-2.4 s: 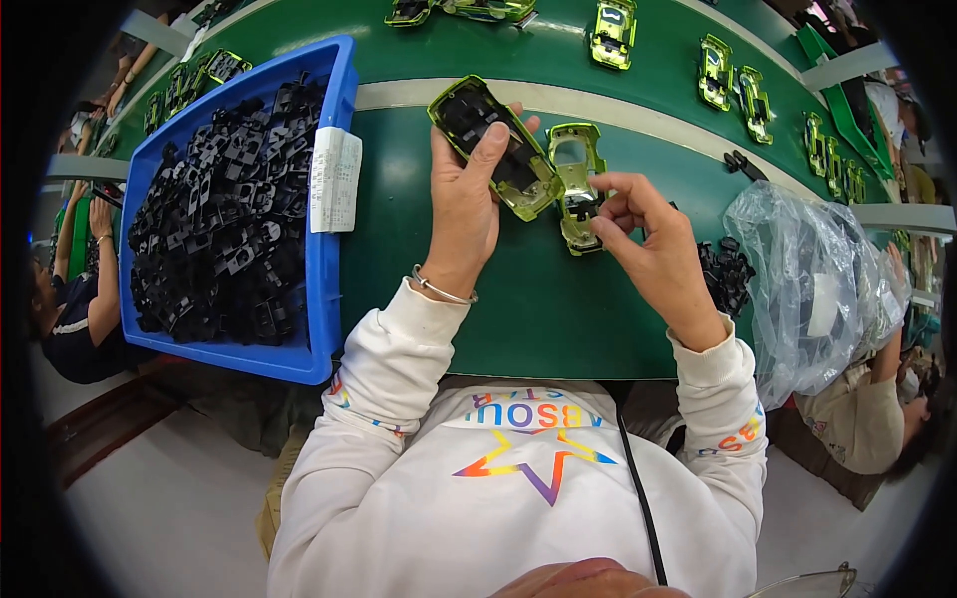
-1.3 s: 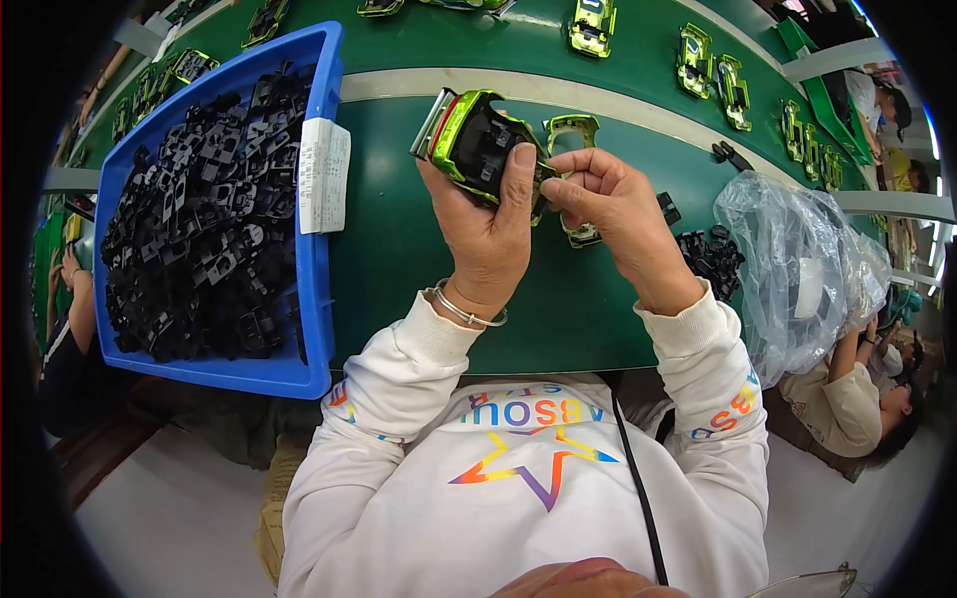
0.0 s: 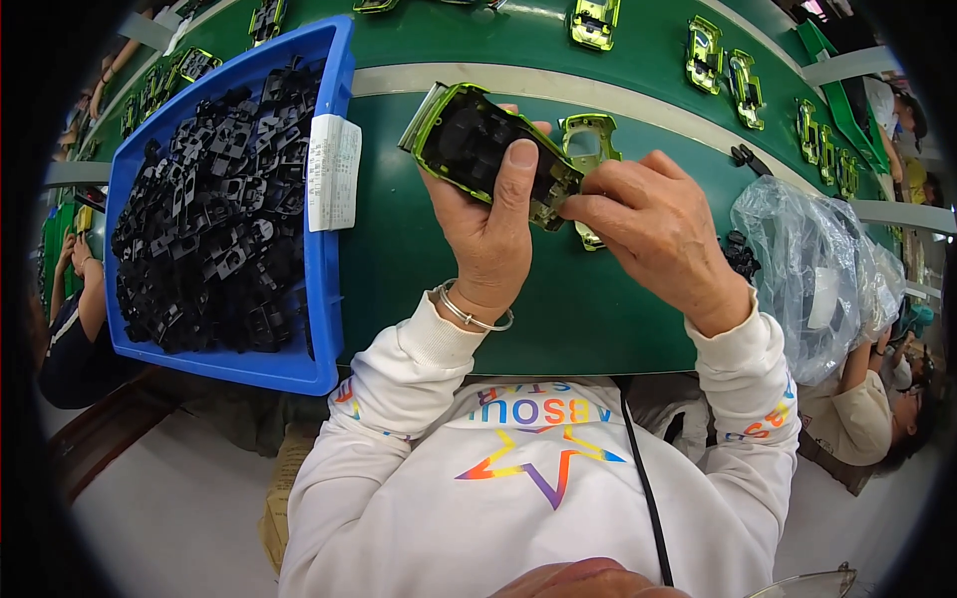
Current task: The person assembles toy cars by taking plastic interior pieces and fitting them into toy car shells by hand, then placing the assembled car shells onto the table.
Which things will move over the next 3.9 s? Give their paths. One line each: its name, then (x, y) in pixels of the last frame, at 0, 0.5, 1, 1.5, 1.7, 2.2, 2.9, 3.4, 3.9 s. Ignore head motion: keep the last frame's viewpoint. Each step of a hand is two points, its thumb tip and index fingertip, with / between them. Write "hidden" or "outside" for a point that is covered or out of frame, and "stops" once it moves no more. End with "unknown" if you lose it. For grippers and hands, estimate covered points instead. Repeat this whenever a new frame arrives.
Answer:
lime green toy car shell with black interior: (493, 155) (495, 152) (498, 154) (495, 147) (495, 148) (492, 149) (497, 154) (508, 159) (526, 162)
small black plastic seat piece: hidden hidden hidden hidden hidden hidden hidden (704, 259) (680, 240)
left hand: (524, 150)/(477, 108) (529, 148)/(493, 109) (540, 155)/(500, 112) (521, 139)/(491, 111) (519, 140)/(489, 114) (512, 139)/(469, 104) (489, 129)/(460, 105) (499, 125)/(495, 115) (516, 131)/(517, 122)
right hand: (600, 220)/(586, 211) (596, 223)/(596, 216) (595, 228)/(599, 224) (590, 224)/(577, 218) (593, 217)/(578, 213) (582, 197)/(584, 181) (581, 185)/(566, 191) (705, 256)/(712, 243) (682, 250)/(686, 231)

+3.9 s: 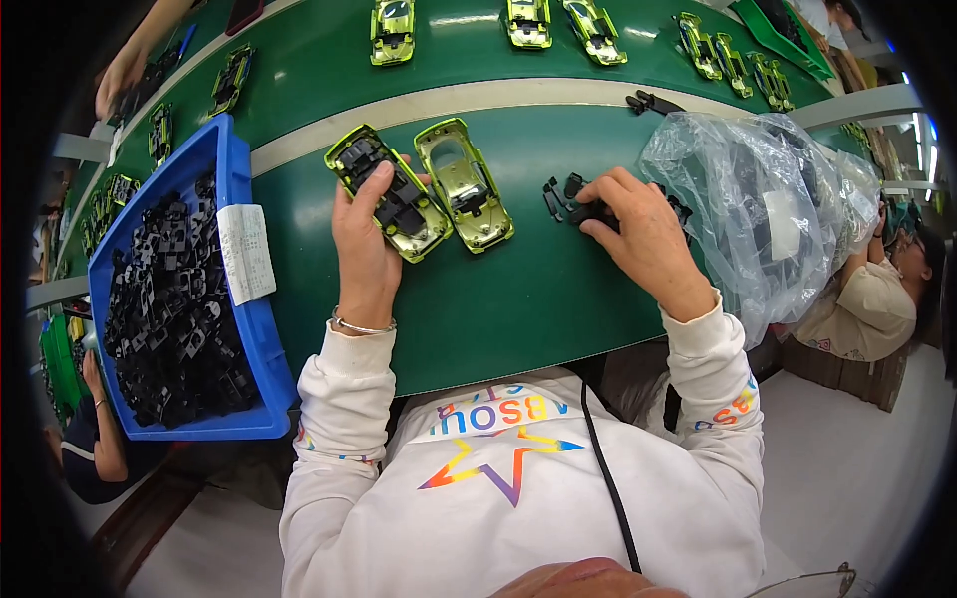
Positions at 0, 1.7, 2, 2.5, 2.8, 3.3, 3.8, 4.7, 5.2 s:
lime green toy car shell with black interior: (389, 193) (404, 187) (413, 184) (317, 125) (283, 63) (228, 89) stops
lime green toy car shell: (464, 185) (464, 185) (464, 185) (464, 185) (464, 185) (464, 185) (430, 186) (441, 233) (351, 189)
black plastic car interior piece: hidden hidden hidden hidden hidden hidden hidden (228, 210) (282, 103)
small black plastic seat piece: (588, 212) (422, 182) (427, 180) hidden hidden hidden hidden hidden hidden
left hand: (380, 166)/(386, 155) (419, 189)/(410, 129) (425, 189)/(415, 135) (325, 168)/(327, 135) (347, 171)/(349, 147) (359, 169)/(358, 145) (403, 157)/(411, 136) (409, 160)/(429, 140) (340, 166)/(367, 147)
right hand: (593, 223)/(590, 202) (439, 181)/(439, 153) (439, 173)/(437, 151) (344, 97)/(353, 97) (292, 50)/(306, 49) (327, 55)/(341, 38) (452, 130)/(445, 119) (233, 219)/(218, 208) (291, 123)/(266, 131)

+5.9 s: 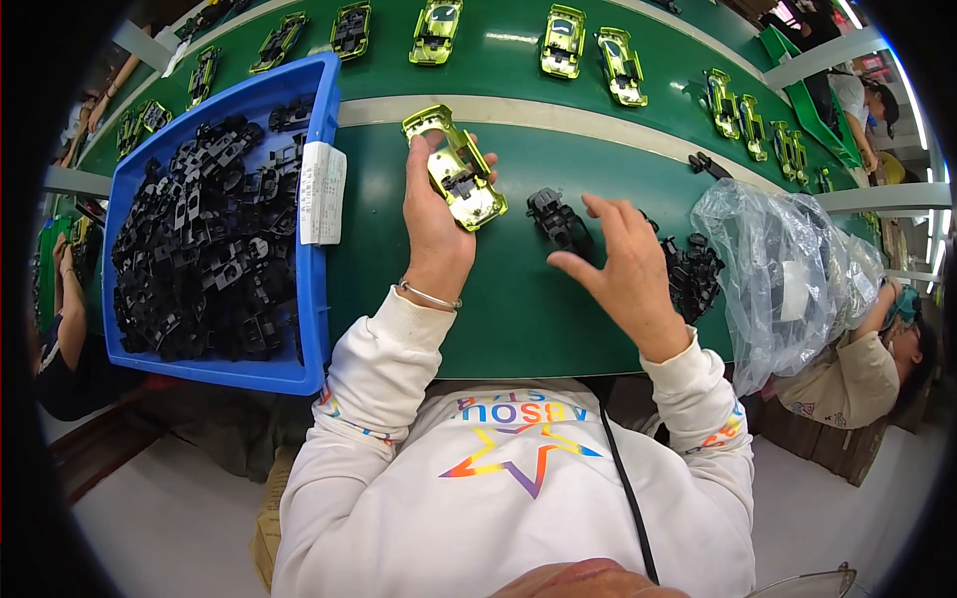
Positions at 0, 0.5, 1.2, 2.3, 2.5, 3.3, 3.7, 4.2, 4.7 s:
lime green toy car shell: (455, 167) (469, 168) (463, 159) (475, 160) (476, 157) (502, 172) stops
black plastic car interior piece: (559, 223) (512, 180) (473, 157) (478, 155) (480, 150) (496, 164) (490, 164) (498, 159) (500, 160)
small black plastic seat piece: hidden hidden (643, 223) (643, 223) (643, 223) (643, 223) (641, 221) (589, 183) (512, 168)
left hand: (410, 144)/(448, 131) (418, 153)/(465, 127) (417, 158)/(474, 130) (427, 157)/(491, 136) (428, 158)/(492, 139) (494, 152)/(502, 135) (493, 151)/(498, 139) (461, 142)/(501, 128) (470, 145)/(501, 137)
right hand: (573, 248)/(588, 203) (527, 219)/(541, 169) (479, 191)/(499, 152) (486, 198)/(490, 156) (485, 198)/(483, 159) (643, 177)/(640, 153) (655, 227)/(650, 200) (594, 185)/(591, 165) (532, 176)/(516, 161)

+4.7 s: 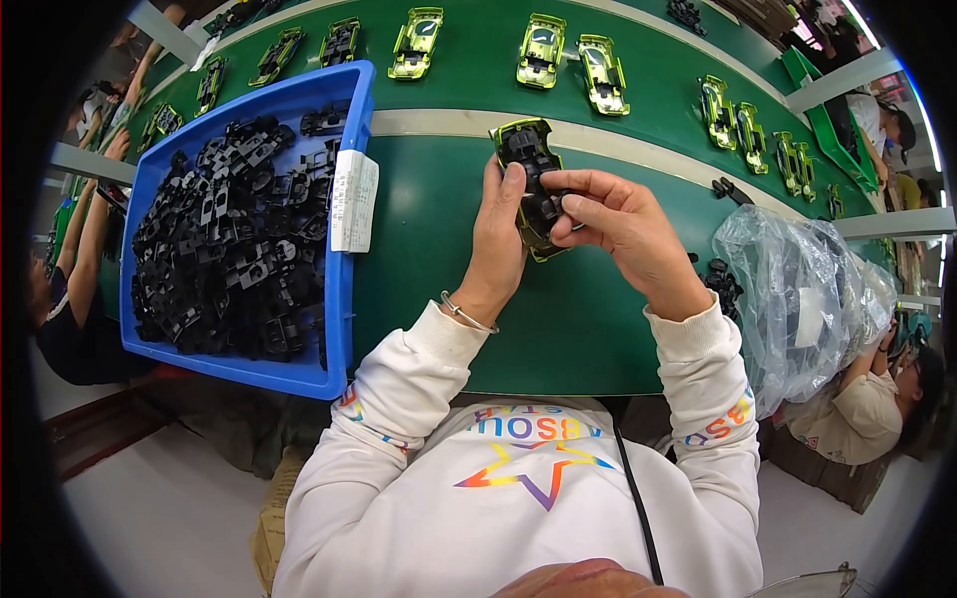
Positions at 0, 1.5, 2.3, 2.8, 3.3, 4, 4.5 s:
lime green toy car shell: (534, 188) (555, 198) (633, 75) (595, 66) stops
lime green toy car shell: (603, 75) (603, 75) (603, 75) (539, 50) (387, 215) (399, 171) (457, 191)
black plastic car interior piece: (532, 179) (553, 184) (632, 72) (595, 64) stops
black plastic car interior piece: hidden hidden hidden hidden hidden (289, 197) (516, 160)
black plastic car interior piece: hidden hidden hidden hidden hidden (246, 230) (348, 162)
left hand: (504, 163)/(533, 156) (536, 205)/(542, 169) (539, 182)/(532, 150) (537, 177)/(536, 148) (473, 148)/(506, 136) (482, 170)/(506, 148) (457, 161)/(492, 144)
right hand: (564, 197)/(549, 182) (558, 191)/(562, 177) (641, 77)/(645, 79) (557, 85)/(581, 41) (507, 188)/(486, 126) (307, 209)/(278, 184) (559, 190)/(545, 147)

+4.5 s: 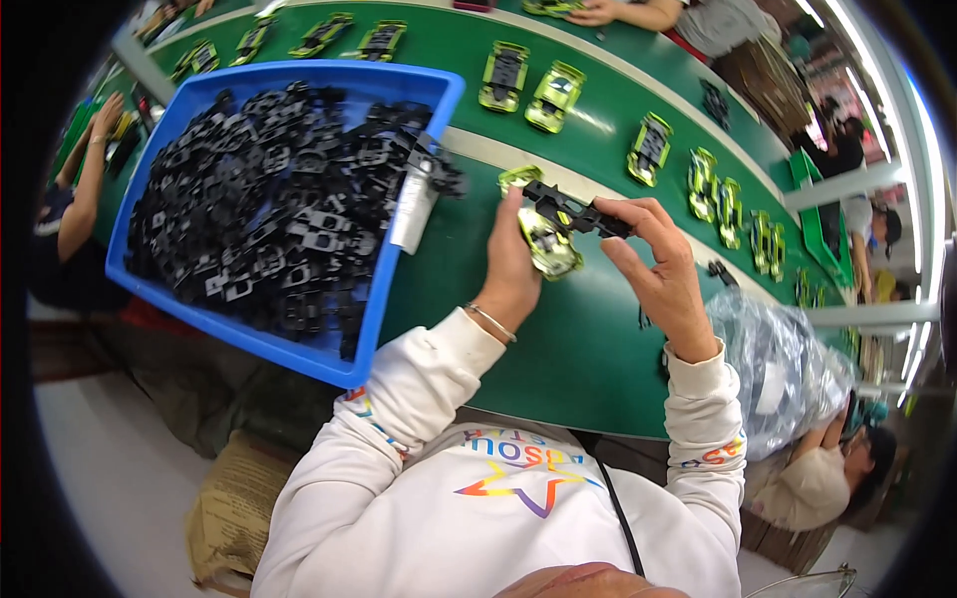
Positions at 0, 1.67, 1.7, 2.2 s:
lime green toy car shell: (540, 224) (562, 236) stops
black plastic car interior piece: (576, 211) (573, 232) stops
black plastic car interior piece: (431, 164) (469, 191) stops
left hand: (507, 194)/(538, 188) (518, 197)/(559, 195) stops
right hand: (604, 244)/(602, 206) (580, 256)/(597, 216) (578, 256)/(595, 214) (570, 258)/(595, 218)

